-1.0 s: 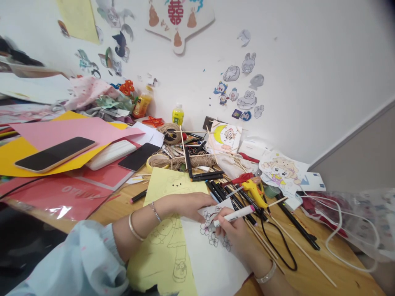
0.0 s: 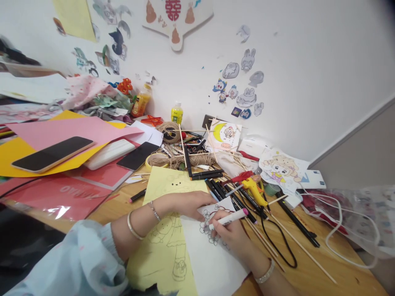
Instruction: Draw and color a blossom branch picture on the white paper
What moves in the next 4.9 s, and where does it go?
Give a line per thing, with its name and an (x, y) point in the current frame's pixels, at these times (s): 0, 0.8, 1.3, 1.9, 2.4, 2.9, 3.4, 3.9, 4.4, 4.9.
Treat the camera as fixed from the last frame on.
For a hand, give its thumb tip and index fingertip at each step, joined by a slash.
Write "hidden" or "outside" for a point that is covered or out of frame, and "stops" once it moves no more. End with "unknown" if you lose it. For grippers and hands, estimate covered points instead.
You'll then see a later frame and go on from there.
white marker with pink end: (229, 219) (257, 209) (239, 207) (261, 213) (228, 225) (230, 224) stops
white paper with blossom branch drawing: (213, 247) (211, 230) (205, 205) (201, 215) (203, 226) (205, 228) stops
left hand: (205, 222)/(221, 209) (201, 194)/(204, 200) (200, 179)/(195, 182) (195, 189)/(190, 190) (203, 202)/(206, 195) (196, 228)/(210, 196) stops
right hand: (212, 220)/(214, 228) (239, 200)/(235, 203) (233, 197)/(233, 186) (245, 197)/(242, 193) (212, 221)/(210, 218) (213, 219)/(215, 226) (213, 219)/(213, 225) (215, 218)/(217, 227) stops

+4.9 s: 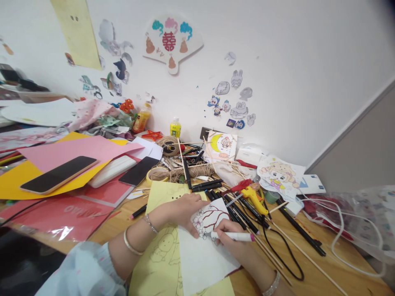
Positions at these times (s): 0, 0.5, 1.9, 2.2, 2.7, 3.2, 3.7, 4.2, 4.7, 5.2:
white marker with pink end: (233, 236) (236, 235) (233, 237) (232, 238) (231, 239) (233, 238) (239, 230) (248, 219) (232, 226) (231, 226)
left hand: (199, 242)/(212, 208) (200, 242)/(212, 209) (200, 240)/(212, 208) (199, 241)/(211, 208) (199, 241)/(211, 208) (199, 241)/(212, 208) (201, 228)/(205, 212) (195, 209)/(192, 213) (211, 235)/(214, 208) (206, 241)/(217, 215)
right hand: (219, 231)/(221, 241) (220, 231)/(222, 241) (217, 233)/(218, 242) (217, 233)/(219, 243) (214, 234)/(213, 240) (214, 233)/(214, 238) (223, 220)/(222, 228) (232, 213)/(229, 219) (215, 227)/(219, 237) (216, 227)/(219, 237)

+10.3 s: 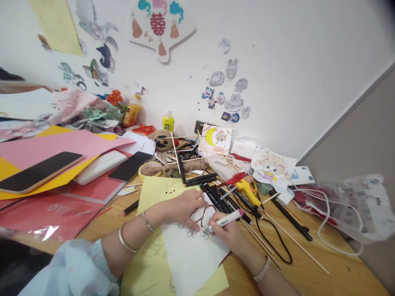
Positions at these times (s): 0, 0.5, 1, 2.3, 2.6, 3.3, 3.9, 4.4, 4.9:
white marker with pink end: (226, 220) (227, 220) (227, 219) (228, 219) (227, 219) (252, 208) (248, 209) (249, 210) (247, 207)
white paper with blossom branch drawing: (196, 241) (195, 241) (195, 240) (195, 241) (195, 241) (196, 236) (194, 229) (198, 211) (228, 235)
left hand: (201, 233)/(210, 209) (201, 233)/(210, 209) (201, 234)/(209, 209) (200, 233)/(208, 210) (199, 233)/(208, 210) (194, 204)/(191, 193) (193, 198)/(192, 199) (194, 178)/(193, 182) (207, 211)/(203, 217)
right hand: (210, 222)/(213, 232) (210, 224)/(214, 233) (210, 223)/(216, 233) (210, 222)/(216, 233) (211, 222)/(216, 232) (239, 198)/(233, 204) (233, 199)/(227, 197) (229, 206)/(229, 194) (228, 211)/(227, 198)

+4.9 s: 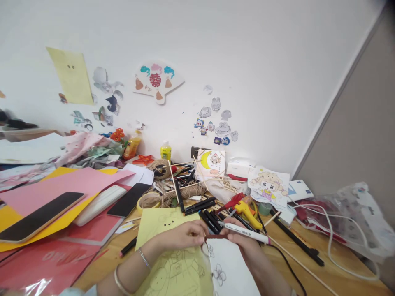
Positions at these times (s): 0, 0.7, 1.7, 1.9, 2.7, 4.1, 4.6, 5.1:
white marker with pink end: (246, 232) (253, 233) (230, 259) (230, 260) (230, 261) (231, 260) (231, 261) (231, 272)
white paper with blossom branch drawing: (230, 267) (211, 251) stops
left hand: (206, 241)/(204, 249) (204, 219)/(195, 228) (197, 256)/(196, 232) stops
right hand: (228, 239)/(226, 224) (238, 220)/(234, 211) (210, 257)/(215, 266) (210, 256)/(215, 266) (210, 258)/(215, 267) (211, 256)/(217, 266) (210, 257)/(216, 267) (211, 265)/(211, 271)

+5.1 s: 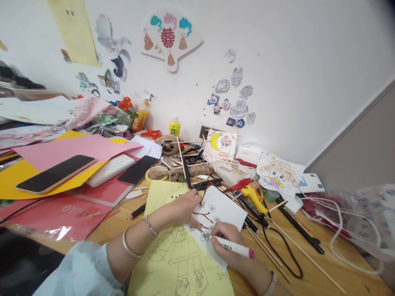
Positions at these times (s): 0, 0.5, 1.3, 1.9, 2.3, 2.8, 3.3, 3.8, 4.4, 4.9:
white marker with pink end: (233, 246) (230, 256) (232, 250) stops
right hand: (214, 237)/(214, 242) (218, 246)/(212, 244) stops

